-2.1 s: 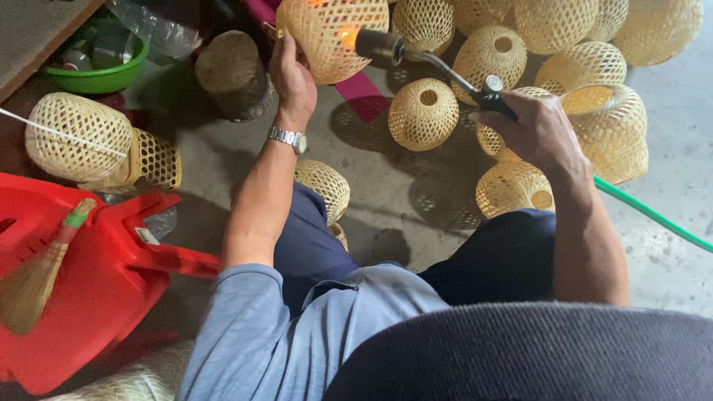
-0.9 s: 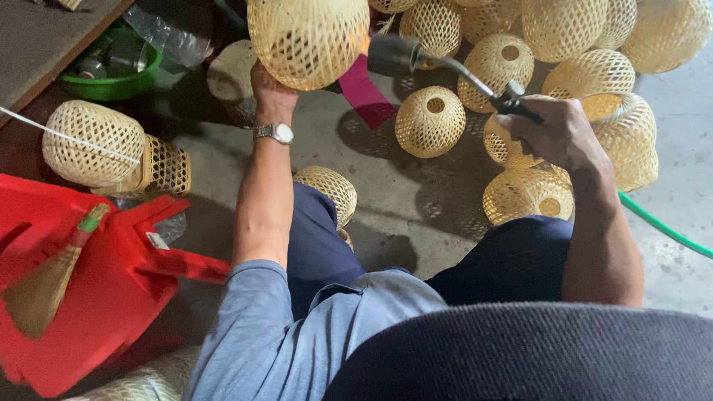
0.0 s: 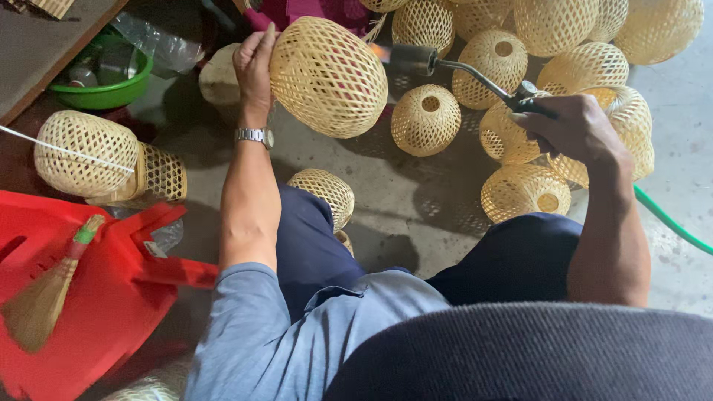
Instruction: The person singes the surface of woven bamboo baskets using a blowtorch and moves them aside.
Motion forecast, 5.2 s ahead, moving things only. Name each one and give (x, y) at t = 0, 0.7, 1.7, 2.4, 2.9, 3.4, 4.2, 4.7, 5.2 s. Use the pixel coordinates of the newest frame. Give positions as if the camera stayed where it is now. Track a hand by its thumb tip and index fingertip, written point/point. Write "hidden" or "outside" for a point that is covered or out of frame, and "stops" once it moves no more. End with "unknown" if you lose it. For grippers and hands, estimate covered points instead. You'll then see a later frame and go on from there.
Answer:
blowtorch with green hose: (481, 78) (477, 85) (473, 87) (477, 75) (479, 77) (462, 80) (492, 60) (540, 57) (559, 51)
woven bamboo basket: (329, 77) (316, 56) (322, 51) (332, 85) (330, 48) (327, 57) (432, 90) (471, 102) (472, 90)
left hand: (265, 34)/(281, 42) (246, 38)/(259, 33) (254, 41)/(273, 37) (278, 39)/(276, 65) (263, 41)/(284, 33) (295, 45)/(299, 44) (437, 150)/(438, 144) (395, 93)/(397, 84) (397, 92)/(422, 92)
right hand: (521, 119)/(527, 127) (510, 122)/(515, 120) (506, 117)/(509, 113) (514, 112)/(516, 107) (512, 112)/(515, 103) (495, 120)/(501, 111) (475, 109)/(515, 92) (527, 89)/(544, 92) (544, 81)/(552, 89)

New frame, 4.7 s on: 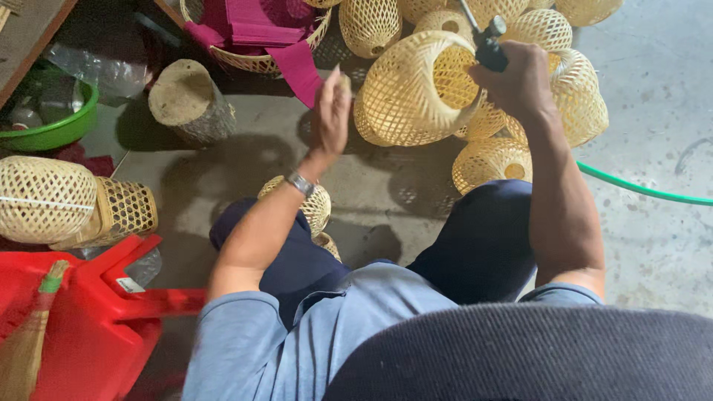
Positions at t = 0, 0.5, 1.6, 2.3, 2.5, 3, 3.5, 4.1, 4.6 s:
blowtorch with green hose: (479, 36) (494, 28) (468, 27) (445, 36) (434, 42) (432, 45) (441, 37) outside (442, 4)
woven bamboo basket: (421, 89) (418, 78) (289, 27) (269, 16) (276, 15) (282, 18) (284, 32) (278, 64) outside
left hand: (345, 90)/(346, 80) (346, 88)/(372, 85) (218, 52)/(233, 31) (219, 47)/(221, 37) (243, 48)/(239, 40) (288, 60)/(265, 56) (279, 84)/(259, 79) (203, 92)/(206, 77) (193, 52)/(219, 31)
right hand: (472, 69)/(488, 70) (485, 59)/(494, 66) (488, 73)/(499, 83) (475, 87)/(480, 80) (462, 88)/(470, 85) (461, 87)/(469, 74) (487, 73)/(489, 57) (524, 36)/(534, 44) (484, 48)/(486, 39)

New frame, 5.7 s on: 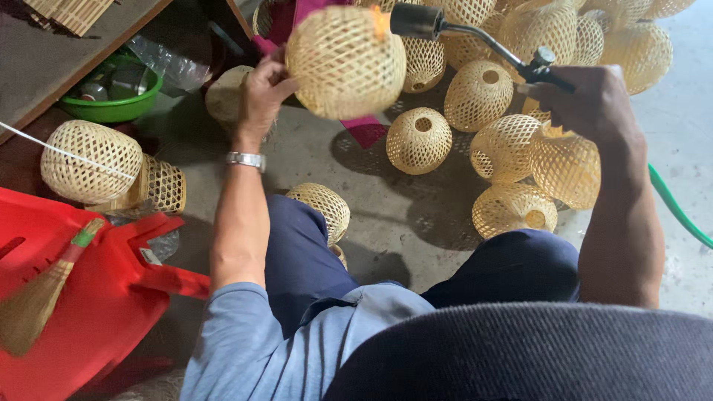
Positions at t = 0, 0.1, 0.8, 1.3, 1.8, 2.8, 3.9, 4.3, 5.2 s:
blowtorch with green hose: (501, 51) (501, 51) (572, 83) (553, 94) (545, 84) hidden (515, 76) (505, 68) (446, 74)
woven bamboo basket: (346, 62) (342, 80) (353, 75) (389, 74) (388, 86) stops
woven bamboo basket: (320, 212) (320, 212) (320, 212) (320, 212) (320, 212) (267, 209) (281, 197) (264, 163) (312, 49)
left hand: (300, 82)/(294, 80) (283, 90)/(285, 83) (312, 84)/(318, 83) (396, 112)/(388, 106) (283, 153)/(270, 143) (300, 205)/(294, 179) (287, 214)/(265, 212) (246, 179)/(239, 181) (278, 55)/(284, 48)
right hand: (532, 88)/(537, 84) (539, 89)/(541, 91) (564, 101)/(565, 102) (557, 115)/(560, 116) (546, 112)/(550, 111) unknown

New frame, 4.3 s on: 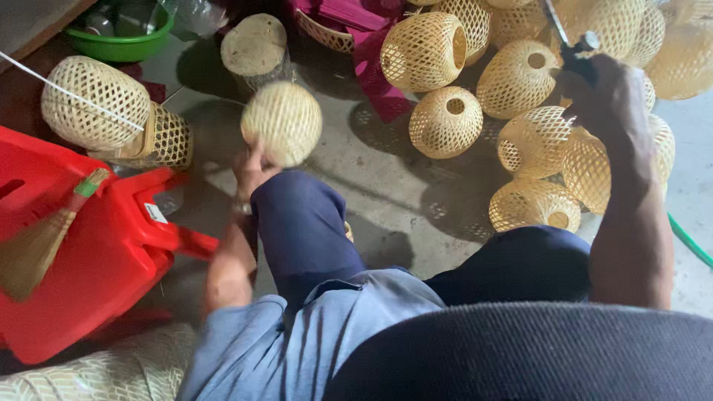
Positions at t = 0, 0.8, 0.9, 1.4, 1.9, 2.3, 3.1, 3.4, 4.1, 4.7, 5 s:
blowtorch with green hose: (566, 47) (499, 46) (495, 49) (489, 48) (492, 50) (518, 40) (499, 52) (511, 55) (531, 66) (511, 59) (519, 36)
woven bamboo basket: (281, 124) outside (353, 1) outside outside outside (365, 3) (370, 14) (336, 58) (345, 38) (349, 7)
left hand: (259, 138)/(251, 139) (308, 1)/outside (311, 3)/outside (335, 8)/outside (350, 16)/outside (347, 24)/outside (362, 41)/outside (352, 44)/outside (268, 20)/(295, 17) (289, 22)/(315, 14) (303, 16)/(336, 7)
right hand: (562, 76)/(572, 73) (512, 90)/(527, 78) (508, 93)/(525, 80) (508, 95)/(523, 82) (509, 96)/(526, 87) (519, 93)/(535, 81) (519, 100)/(533, 88) (530, 104)/(542, 90) (564, 118)/(567, 105) (541, 103)/(544, 93) (539, 90)/(543, 79)

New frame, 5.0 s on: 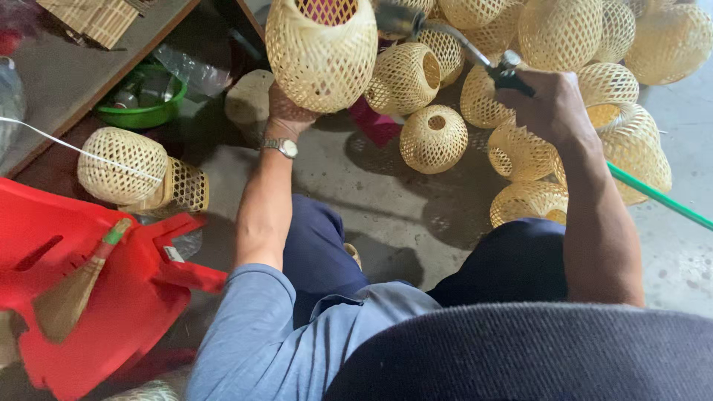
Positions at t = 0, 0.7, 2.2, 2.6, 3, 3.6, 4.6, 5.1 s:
blowtorch with green hose: (474, 51) (477, 43) (460, 68) (463, 56) (455, 64) (463, 57) (478, 59) (471, 70)
woven bamboo basket: (321, 50) (315, 30) (320, 31) (318, 30) (320, 31) (326, 31) (326, 67) (321, 53)
left hand: (285, 63)/(313, 51) (287, 57)/(320, 46) (272, 53)/(298, 49) (282, 49)/(282, 41) (303, 46)/(272, 33) (331, 55)/(277, 21) (266, 63)/(283, 51) (267, 66)/(281, 52)
right hand: (501, 95)/(505, 85) (497, 94)/(503, 78) (485, 103)/(495, 90) (483, 98)/(492, 89) (479, 99)/(488, 91) (484, 97)/(492, 87) (507, 100)/(510, 90) (498, 109)/(500, 98)

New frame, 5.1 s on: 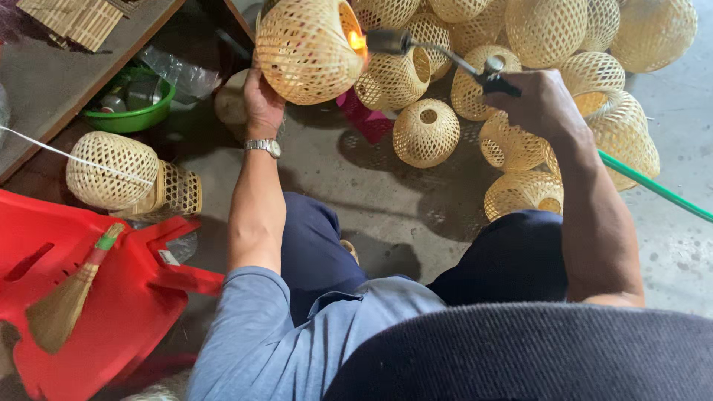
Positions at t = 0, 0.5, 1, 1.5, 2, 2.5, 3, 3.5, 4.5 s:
blowtorch with green hose: (461, 62) (460, 72) (469, 59) (469, 60) (519, 38) (480, 51) (459, 56) (460, 51) (432, 73)
woven bamboo basket: (311, 49) (314, 57) (312, 57) (320, 77) (362, 83) (430, 124) (450, 128) (453, 113) (304, 47)
left hand: (256, 64)/(270, 50) (258, 65)/(270, 48) (259, 62)/(273, 47) (264, 64)/(282, 58) (306, 59)/(331, 54) (391, 80)/(420, 91) (390, 84)/(389, 99) (459, 155)/(474, 134) (270, 50)/(272, 34)
right hand: (489, 101)/(491, 90) (491, 103)/(494, 96) (498, 101)/(503, 90) (497, 99)/(503, 86) (501, 79)/(517, 75) (466, 109)/(508, 83) (480, 99)/(498, 89) (486, 98)/(501, 87) (462, 109)/(474, 100)

